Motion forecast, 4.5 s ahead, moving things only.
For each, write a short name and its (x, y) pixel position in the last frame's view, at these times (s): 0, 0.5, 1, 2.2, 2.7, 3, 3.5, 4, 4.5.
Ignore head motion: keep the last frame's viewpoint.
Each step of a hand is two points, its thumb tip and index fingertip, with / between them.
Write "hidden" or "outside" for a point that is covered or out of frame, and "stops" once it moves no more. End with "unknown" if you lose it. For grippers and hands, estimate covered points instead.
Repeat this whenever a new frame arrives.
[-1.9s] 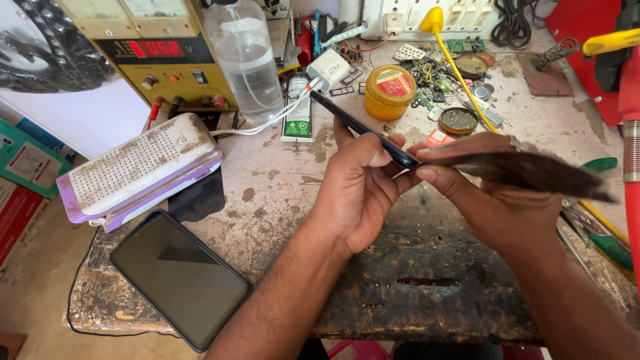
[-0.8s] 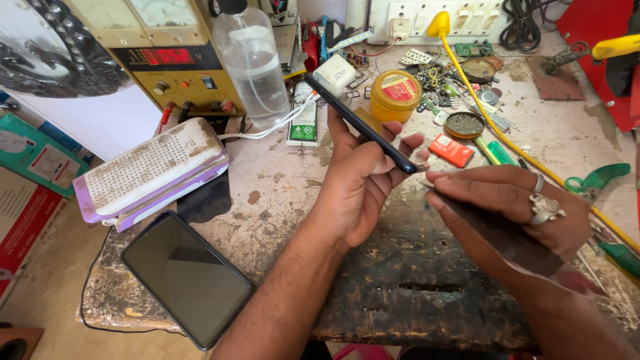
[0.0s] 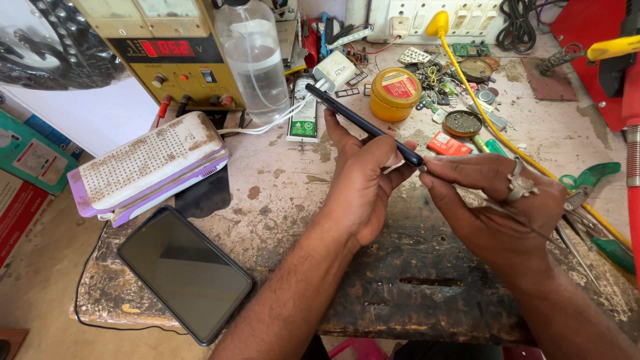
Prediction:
dark blue Nokia smartphone: (364, 125) (370, 128) (364, 134) (363, 137) (363, 136) (361, 136) (357, 134) (356, 136) (352, 135)
black Super X ESD plastic sheet: (505, 213) (494, 215) (477, 209) (460, 206) (465, 203) (473, 164) (454, 179) (455, 169) (425, 183)
clear spray bottle with black nozzle: (252, 60) (252, 60) (252, 60) (252, 60) (252, 60) (252, 60) (252, 60) (252, 60) (265, 66)
left hand: (393, 147)/(332, 104) (395, 151)/(350, 111) (396, 152)/(326, 132) (398, 152)/(333, 141) (400, 147)/(331, 138) (396, 141)/(331, 136) (393, 147)/(334, 135) (390, 142)/(327, 133) (390, 143)/(325, 134)
right hand: (429, 178)/(436, 167) (429, 182)/(434, 172) (423, 184)/(425, 170) (417, 190)/(422, 179) (415, 189)/(425, 181) (415, 187)/(428, 167) (415, 184)/(418, 170) (463, 8)/outside outside

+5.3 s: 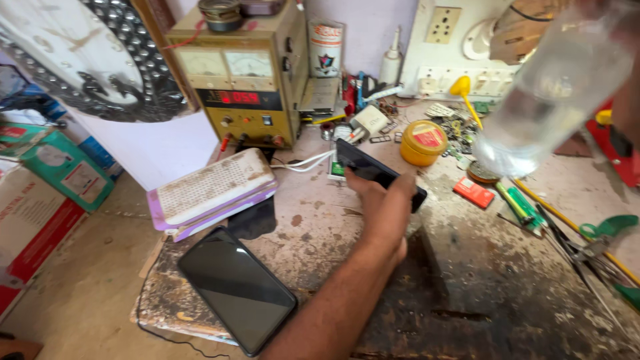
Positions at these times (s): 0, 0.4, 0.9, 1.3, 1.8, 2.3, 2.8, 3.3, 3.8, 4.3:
dark blue Nokia smartphone: (378, 173) (370, 174) (368, 174) (368, 172) (363, 170) (362, 170) (362, 169) (359, 169) (370, 172) (378, 169)
black Super X ESD plastic sheet: (436, 252) (428, 266) (428, 266) (428, 266) (428, 266) (389, 316) (505, 313) (561, 188) outside (446, 208)
clear spray bottle with black nozzle: (545, 100) (523, 206) stops
small clear plastic bottle cap: (461, 70) (611, 100) outside outside (569, 279) stops
left hand: (411, 177)/(350, 171) (401, 179)/(344, 175) (398, 179)/(340, 173) (398, 180)/(341, 171) (395, 184)/(338, 164) (391, 183)/(339, 161) (392, 184)/(335, 163) (387, 184)/(339, 158) (398, 189)/(344, 163) (411, 187)/(354, 158)
right hand: (623, 9)/(585, 35) (614, 102)/(573, 127) outside/(635, 95) (544, 236)/(569, 219) outside/(407, 317) outside/(393, 324) (504, 307)/(510, 292) (524, 245)/(548, 211) (607, 254)/(629, 242) (449, 228)/(464, 215)

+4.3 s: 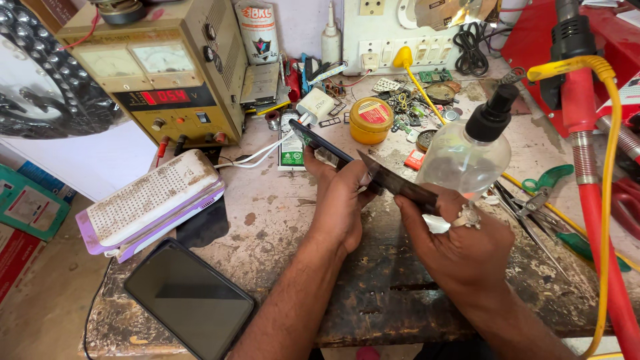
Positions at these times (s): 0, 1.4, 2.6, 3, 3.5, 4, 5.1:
dark blue Nokia smartphone: (332, 154) (305, 141) (277, 99) (284, 97) (283, 97) (286, 105) (273, 105)
black Super X ESD plastic sheet: (400, 184) (458, 125) (383, 32) (384, 27) (386, 28) (368, 39) (351, 39)
clear spray bottle with black nozzle: (463, 165) (463, 165) (398, 183) (403, 181) (399, 181) (403, 178) (447, 158)
left hand: (365, 168)/(309, 146) (304, 158)/(343, 111) (279, 97)/(296, 52) (299, 95)/(302, 52) (299, 95)/(306, 54) (284, 95)/(300, 62) (253, 94)/(282, 58)
right hand: (404, 203)/(416, 189) (405, 181)/(397, 171) (351, 164)/(365, 83) (363, 152)/(379, 74) (353, 153)/(367, 79) (360, 152)/(372, 69) (431, 133)/(511, 62)

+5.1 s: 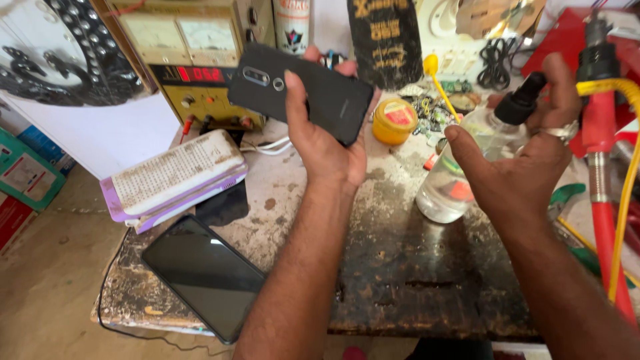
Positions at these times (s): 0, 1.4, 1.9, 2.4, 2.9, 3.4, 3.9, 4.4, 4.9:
dark blue Nokia smartphone: (302, 94) (305, 92) (310, 92) (317, 83) (323, 70) (331, 75) (339, 75) (333, 79) (335, 92)
black Super X ESD plastic sheet: (384, 38) (397, 49) (407, 51) (445, 34) (469, 61) (478, 64) (469, 70) (483, 86) (481, 111)
clear spray bottle with black nozzle: (468, 163) (505, 147) stops
left hand: (286, 81)/(315, 49) (286, 77)/(323, 53) (288, 79)/(328, 52) (279, 73)/(342, 43) (269, 62)/(365, 48) (260, 70)/(365, 58) (257, 67)/(370, 56) (255, 83)/(369, 59) (263, 101)/(362, 62)
right hand: (452, 138)/(543, 76) (540, 88)/(544, 72) (539, 115)/(564, 76) (420, 87)/(423, 81) (412, 103)/(415, 85) (421, 112)/(421, 88) (422, 121)/(423, 97) (432, 108)/(438, 93) (411, 112)/(447, 79)

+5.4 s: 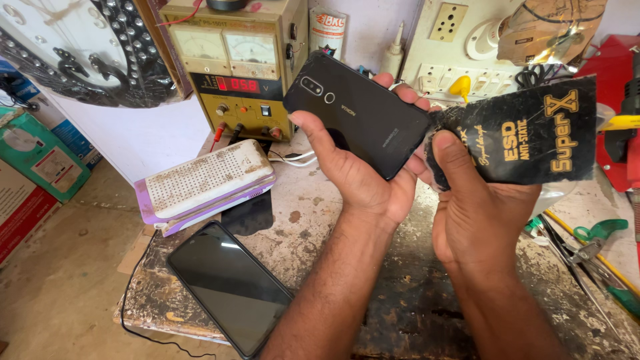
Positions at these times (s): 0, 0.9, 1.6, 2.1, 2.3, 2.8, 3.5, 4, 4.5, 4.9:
dark blue Nokia smartphone: (358, 114) (362, 110) (365, 94) (354, 89) (351, 90) (352, 91) (350, 97) (351, 108) (343, 116) (350, 115)
black Super X ESD plastic sheet: (514, 136) (518, 132) (533, 128) (523, 132) (515, 132) (520, 138) (509, 130) (509, 136) (500, 138) (512, 139)
left hand: (289, 118)/(383, 89) (291, 118)/(396, 88) (291, 112)/(406, 95) (265, 112)/(403, 92) (265, 106)/(399, 99) (281, 107)/(401, 99) (276, 116)/(395, 106) (277, 110)/(387, 106) (271, 115)/(376, 97) (276, 116)/(384, 100)
right hand: (443, 135)/(472, 108) (451, 135)/(472, 109) (461, 134)/(477, 85) (455, 143)/(466, 109) (451, 144)/(461, 114) (455, 148)/(465, 116) (450, 148)/(460, 111) (446, 148)/(461, 123) (435, 146)/(450, 125) (447, 151)/(461, 123)

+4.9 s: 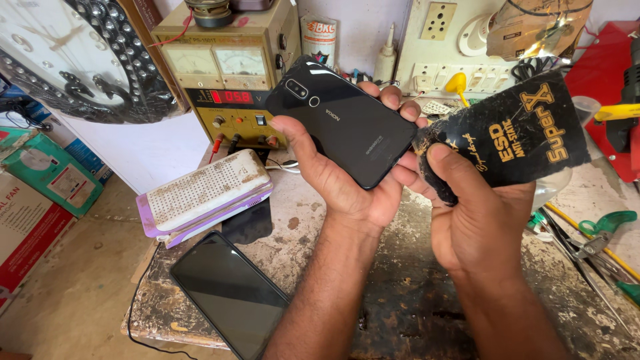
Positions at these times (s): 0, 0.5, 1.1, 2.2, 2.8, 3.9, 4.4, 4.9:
dark blue Nokia smartphone: (340, 121) (347, 123) (359, 127) (355, 122) (341, 124) (337, 126) (335, 127) (329, 127)
black Super X ESD plastic sheet: (503, 136) (498, 127) (494, 134) (507, 135) (502, 143) (498, 141) (494, 144) (483, 141)
left hand: (268, 126)/(372, 104) (276, 115)/(368, 98) (285, 113)/(383, 105) (297, 103)/(387, 106) (297, 118)/(376, 103) (303, 126)/(375, 109) (308, 129)/(373, 103) (291, 128)/(362, 103)
right hand: (439, 151)/(452, 123) (430, 149)/(439, 116) (441, 137)/(448, 120) (445, 145)/(454, 114) (438, 148)/(448, 124) (441, 138)/(446, 119) (438, 142)/(447, 122) (425, 145)/(436, 116)

